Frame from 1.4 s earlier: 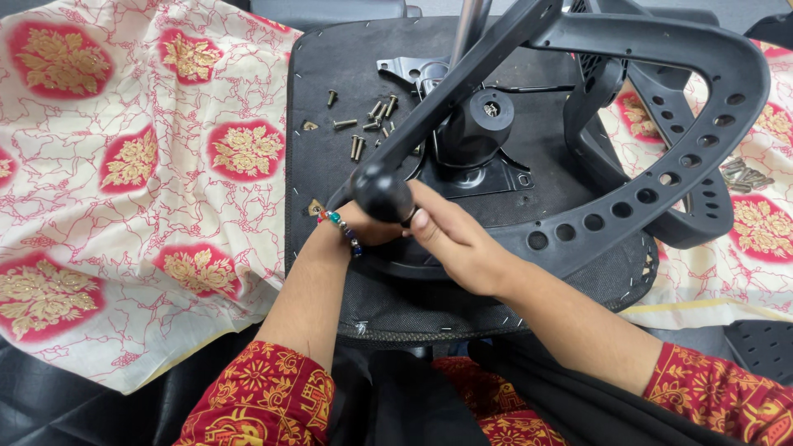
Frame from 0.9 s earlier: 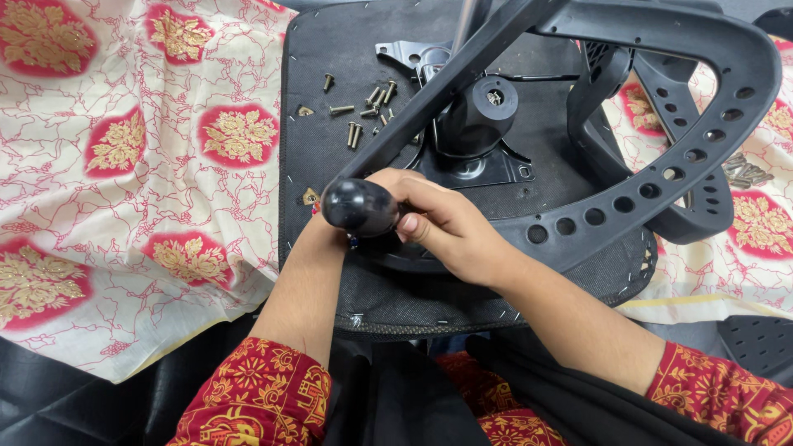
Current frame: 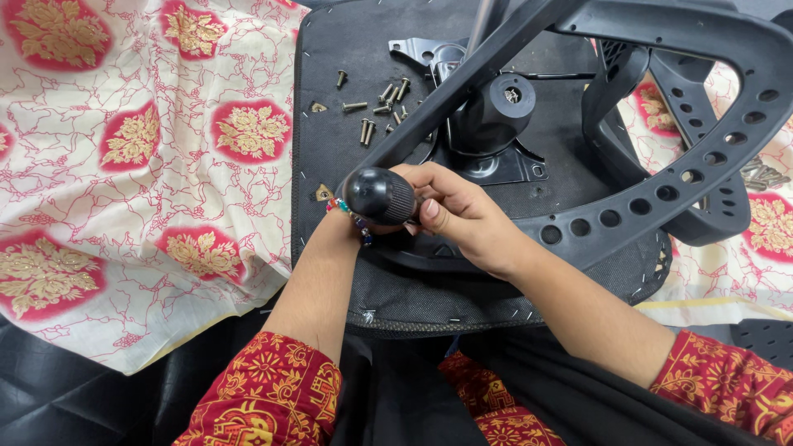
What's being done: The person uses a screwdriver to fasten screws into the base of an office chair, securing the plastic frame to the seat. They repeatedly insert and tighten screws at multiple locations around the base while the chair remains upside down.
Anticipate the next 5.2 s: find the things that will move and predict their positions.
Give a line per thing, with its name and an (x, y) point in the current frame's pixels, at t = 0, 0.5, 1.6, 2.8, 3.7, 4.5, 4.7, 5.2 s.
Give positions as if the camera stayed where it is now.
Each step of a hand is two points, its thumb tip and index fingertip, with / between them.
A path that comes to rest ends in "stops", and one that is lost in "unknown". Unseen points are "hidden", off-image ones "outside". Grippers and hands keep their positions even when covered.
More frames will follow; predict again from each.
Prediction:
black-handled screwdriver: (393, 206) (429, 182) (405, 209) (419, 200) (412, 191) (442, 188) (545, 155) (606, 166)
black perforated plastic armrest frame: (679, 186) (680, 186) (653, 203) (654, 202) (652, 202) (654, 199) (659, 201) (671, 206)
left hand: (437, 216)/(445, 212) (447, 217)/(450, 198) (435, 211)/(439, 201) (426, 210)/(430, 200) (428, 208)/(435, 196) (441, 223)/(429, 212) (445, 224)/(444, 213) (458, 218)/(455, 216)
right hand: (428, 206)/(395, 194) (440, 204)/(431, 185) (431, 221)/(409, 190) (429, 226)/(418, 189) (436, 197)/(407, 202) (457, 207)/(445, 190) (523, 181)/(522, 153) (580, 178)/(576, 158)

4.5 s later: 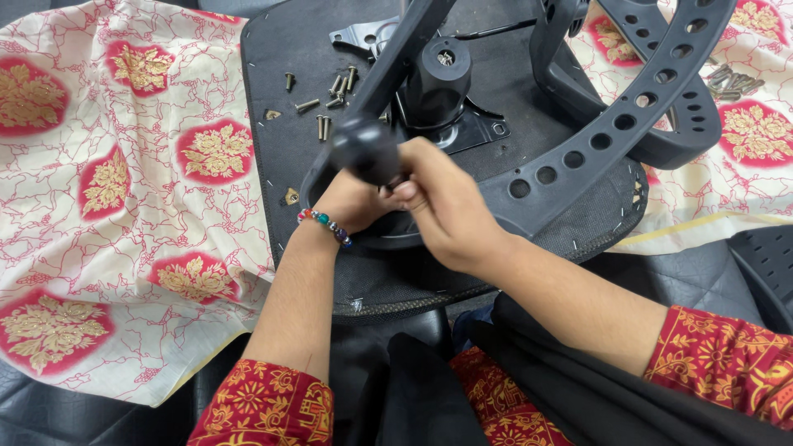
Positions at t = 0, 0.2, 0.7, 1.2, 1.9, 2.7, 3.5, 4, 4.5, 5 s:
black-handled screwdriver: (379, 165) (473, 110) (545, 108) (542, 104) (540, 103) (539, 104) (545, 102) (543, 101) (507, 130) (483, 136)
black perforated plastic armrest frame: (613, 131) (615, 132) (625, 134) (623, 135) (621, 137) (620, 136) (621, 137) (620, 136) (645, 119) (674, 100)
left hand: (411, 203)/(397, 194) (411, 202)/(408, 191) (421, 193)/(418, 192) (400, 206)/(403, 202) (416, 206)/(405, 193) (409, 203)/(407, 196) (398, 203)/(419, 196) (418, 197)/(409, 191) (416, 197)/(408, 194) (426, 173)/(401, 182)
right hand: (398, 180)/(384, 167) (456, 140)/(452, 113) (522, 125)/(517, 107) (517, 127)/(514, 111) (514, 125)/(508, 113) (515, 124)/(509, 111) (522, 123)/(515, 109) (522, 121)/(515, 109) (501, 116)/(487, 126) (486, 126)/(472, 152)

